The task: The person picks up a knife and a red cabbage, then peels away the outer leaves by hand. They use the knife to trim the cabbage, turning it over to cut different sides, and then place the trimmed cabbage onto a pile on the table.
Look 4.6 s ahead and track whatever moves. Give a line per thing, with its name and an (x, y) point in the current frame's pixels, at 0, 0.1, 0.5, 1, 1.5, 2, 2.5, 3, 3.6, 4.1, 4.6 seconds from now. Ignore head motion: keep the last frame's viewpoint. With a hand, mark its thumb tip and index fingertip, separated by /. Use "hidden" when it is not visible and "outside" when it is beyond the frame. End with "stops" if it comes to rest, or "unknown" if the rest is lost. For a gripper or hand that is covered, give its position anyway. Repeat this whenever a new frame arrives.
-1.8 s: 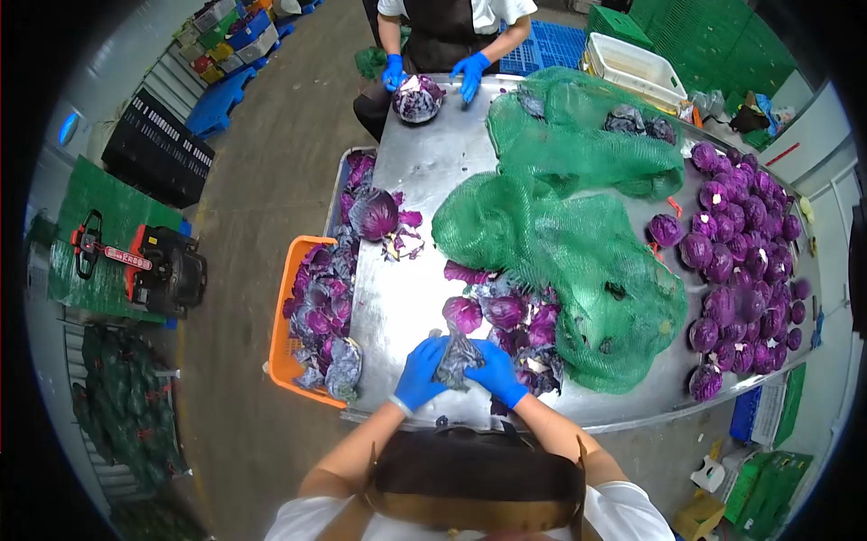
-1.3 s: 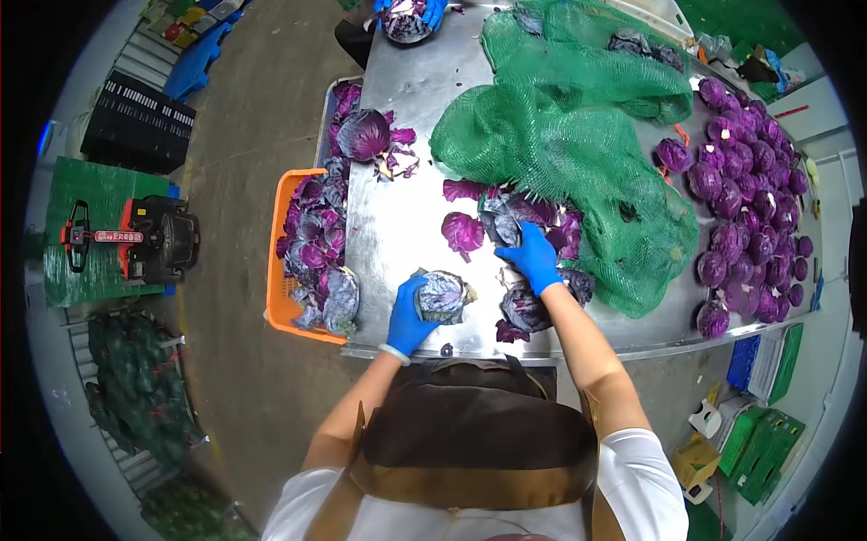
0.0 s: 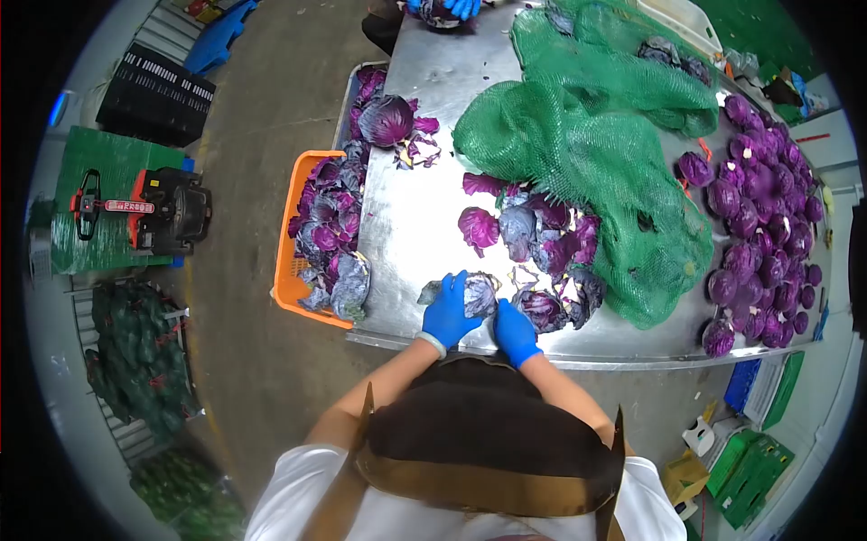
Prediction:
red cabbage: (471, 295) (473, 297) (462, 305) (457, 298) (463, 304) (461, 295) (469, 305) (482, 295) (489, 292) (464, 295) (481, 300)
curved knife with wooden handle: hidden hidden (498, 296) (544, 285) (476, 275) (497, 265) (516, 254) (496, 283) (501, 267) (535, 263) (507, 275)
left hand: (479, 319)/(463, 272) (479, 321)/(465, 274) (465, 331)/(445, 287) (465, 319)/(452, 272) (473, 323)/(458, 281) (481, 302)/(446, 270) (478, 328)/(466, 281) (494, 318)/(467, 274) (502, 314)/(477, 268) (454, 305)/(447, 264) (475, 298)/(463, 270)
right hand: (502, 314)/(501, 312) (505, 324)/(507, 316) (503, 316)/(504, 313) (537, 292)/(539, 281) (487, 296)/(489, 278) (478, 297)/(475, 278) (517, 269)/(522, 258) (496, 301)/(498, 283) (505, 279)/(507, 267) (530, 273)/(542, 253) (502, 311)/(513, 280)

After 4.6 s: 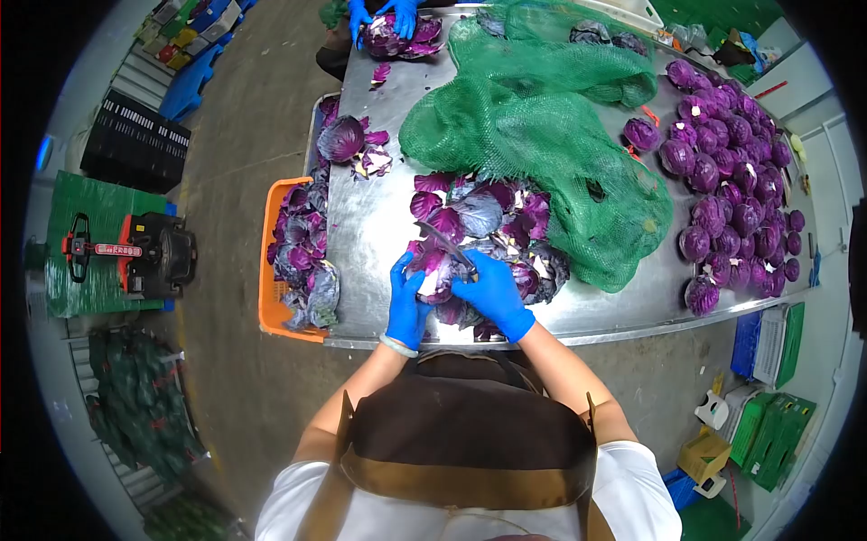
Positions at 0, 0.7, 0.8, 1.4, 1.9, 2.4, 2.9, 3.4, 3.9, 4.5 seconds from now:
red cabbage: (432, 277) (433, 266) (428, 274) (426, 277) (421, 278) (423, 276) (424, 267) (448, 247) (430, 258) (430, 260)
curved knife with wooden handle: (451, 249) (474, 239) (505, 219) (456, 257) (441, 268) (442, 252) (459, 251) (489, 231) (451, 253) (439, 247)
left hand: (424, 274)/(413, 252) (420, 271)/(415, 243) (397, 268)/(424, 245) (407, 268)/(424, 245) (401, 263)/(422, 250) (394, 251)/(434, 254) (424, 258)/(438, 249) (422, 267)/(407, 218) (446, 263)/(417, 242) (450, 267)/(419, 245)
right hand: (451, 283)/(459, 254) (472, 260)/(483, 245) (499, 247)/(509, 234) (461, 280)/(464, 262) (451, 284)/(455, 268) (453, 279)/(453, 251) (458, 264)/(465, 248) (475, 242)/(467, 258) (464, 268)/(460, 248) (466, 270)/(450, 244)

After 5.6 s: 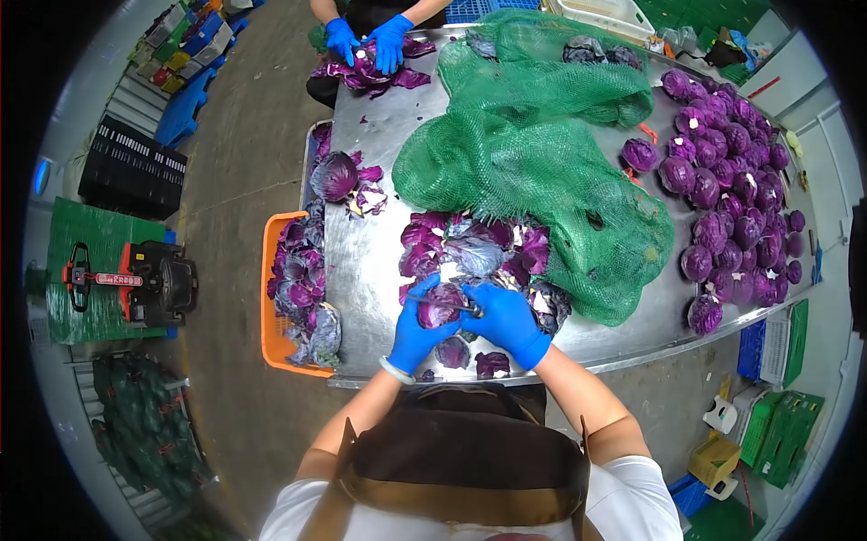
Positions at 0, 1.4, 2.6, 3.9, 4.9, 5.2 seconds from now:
red cabbage: (439, 306) (459, 316) (472, 305) (441, 307) (444, 298) (429, 308)
curved knife with wooden handle: (454, 306) (496, 298) (507, 296) (461, 309) (500, 277) (478, 286)
left hand: (459, 326)/(433, 278) (422, 280)/(420, 269) (439, 313)/(437, 297) (458, 328)/(433, 277) (431, 305)/(427, 270) (435, 338)/(413, 277)
right hand: (462, 317)/(465, 293) (479, 320)/(483, 321) (487, 313)/(491, 314) (468, 326)/(468, 287) (475, 311)/(483, 280) (457, 312)/(450, 293)

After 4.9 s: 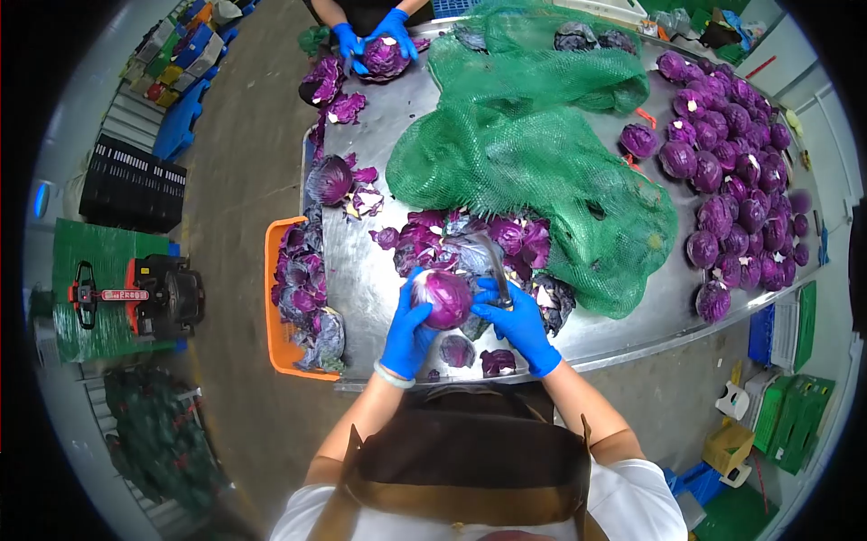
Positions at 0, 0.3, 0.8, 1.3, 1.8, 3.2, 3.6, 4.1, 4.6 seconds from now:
red cabbage: (442, 299) (427, 309) (422, 303) (427, 299) (420, 299) (464, 305) (471, 302) (470, 302) (465, 307)
curved knife with wooden handle: (499, 275) (476, 285) (434, 308) hidden hidden hidden (496, 289) (503, 283) (495, 293)
left hand: (428, 307)/(423, 271) (435, 339)/(409, 279) (446, 317)/(408, 288) (448, 313)/(413, 289) (443, 318)/(397, 279) (462, 329)/(448, 295) (467, 323)/(457, 289) (460, 326)/(454, 286) (457, 330)/(455, 292)
right hand: (474, 310)/(481, 278) (455, 313)/(448, 293) (455, 325)/(443, 301) (452, 298)/(441, 273) (467, 266)/(487, 237) (468, 316)/(474, 298) (473, 311)/(477, 296) (482, 303)/(481, 293) (476, 320)/(486, 294)

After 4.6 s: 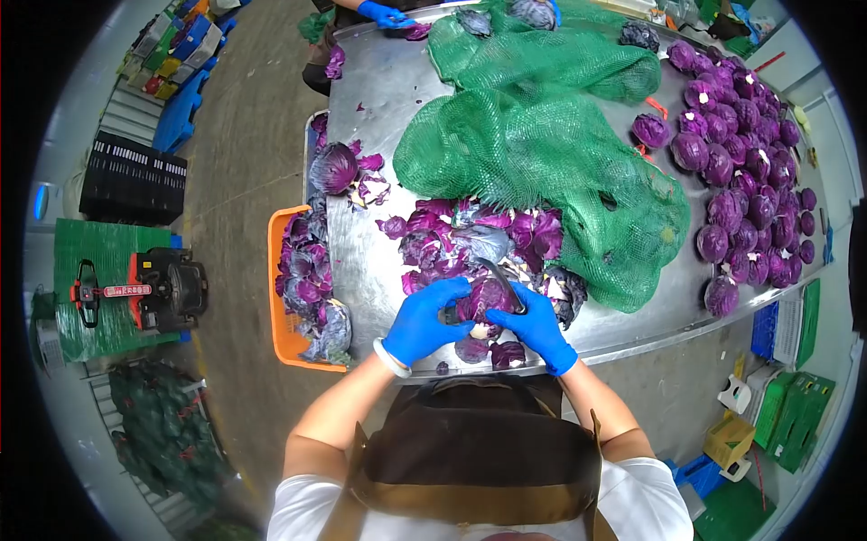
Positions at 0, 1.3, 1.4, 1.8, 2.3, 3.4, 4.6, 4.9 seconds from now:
red cabbage: (478, 302) (476, 321) (471, 307) (451, 318) (450, 298) (448, 296) (450, 308) (413, 277)
curved knife with wooden handle: (508, 287) (522, 299) (514, 294) (465, 343) (507, 287) (592, 234) (487, 256) (524, 264)
left hand: (470, 326)/(468, 287) (438, 287)/(416, 257) (464, 323)/(462, 282) (465, 351)/(451, 283) (459, 329)/(437, 262) (463, 333)/(436, 264) (462, 332)/(431, 280) (407, 306)/(404, 262)
right hand: (489, 315)/(498, 287) (490, 346)/(491, 287) (480, 341)/(489, 281) (484, 337)/(470, 304) (491, 292)/(495, 274) (546, 244)/(546, 223) (465, 285)/(472, 271) (505, 278)/(508, 264)

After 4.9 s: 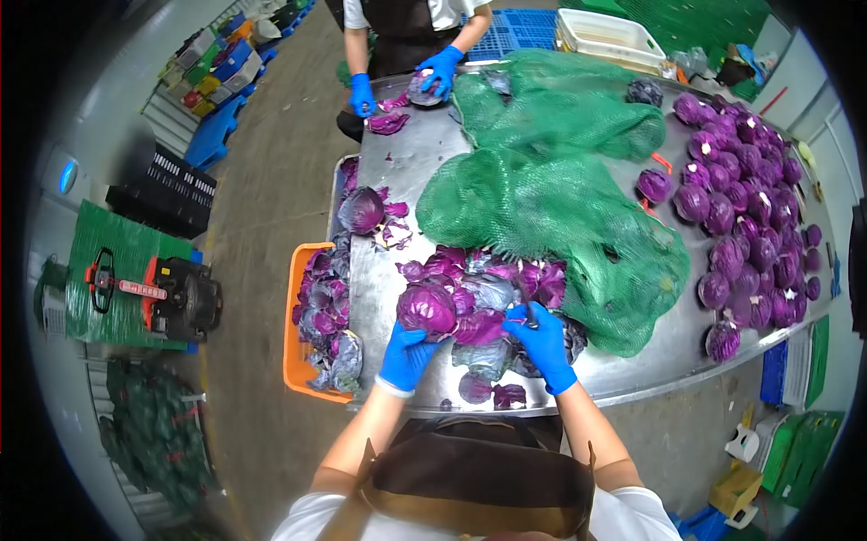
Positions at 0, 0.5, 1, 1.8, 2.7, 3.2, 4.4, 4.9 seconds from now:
red cabbage: (425, 311) (466, 285) (640, 314) hidden hidden hidden hidden hidden
curved knife with wooden handle: (526, 306) (521, 336) (636, 355) hidden (568, 262) (619, 253) (481, 322) (481, 319)
red cabbage with grey outer leaves: hidden hidden hidden (622, 241) (572, 238) (595, 252) (456, 327) (459, 321)
bunch of loose cabbage leaves: (467, 288) (467, 288) (472, 307) (395, 283) (397, 263) stops
left hand: (418, 335)/(419, 298) (447, 294)/(467, 273) (566, 347)/(571, 316) (455, 315)/(466, 285) (564, 264)/(561, 237) (550, 288)/(552, 262) (469, 344)/(436, 304) (468, 339)/(444, 298)
right hand: (508, 318)/(511, 305) (505, 351)/(504, 339) (656, 330)/(645, 332) (639, 254)/(640, 236) (556, 272)/(557, 250) (599, 267)/(609, 258) (501, 349)/(495, 325) (492, 339)/(492, 331)

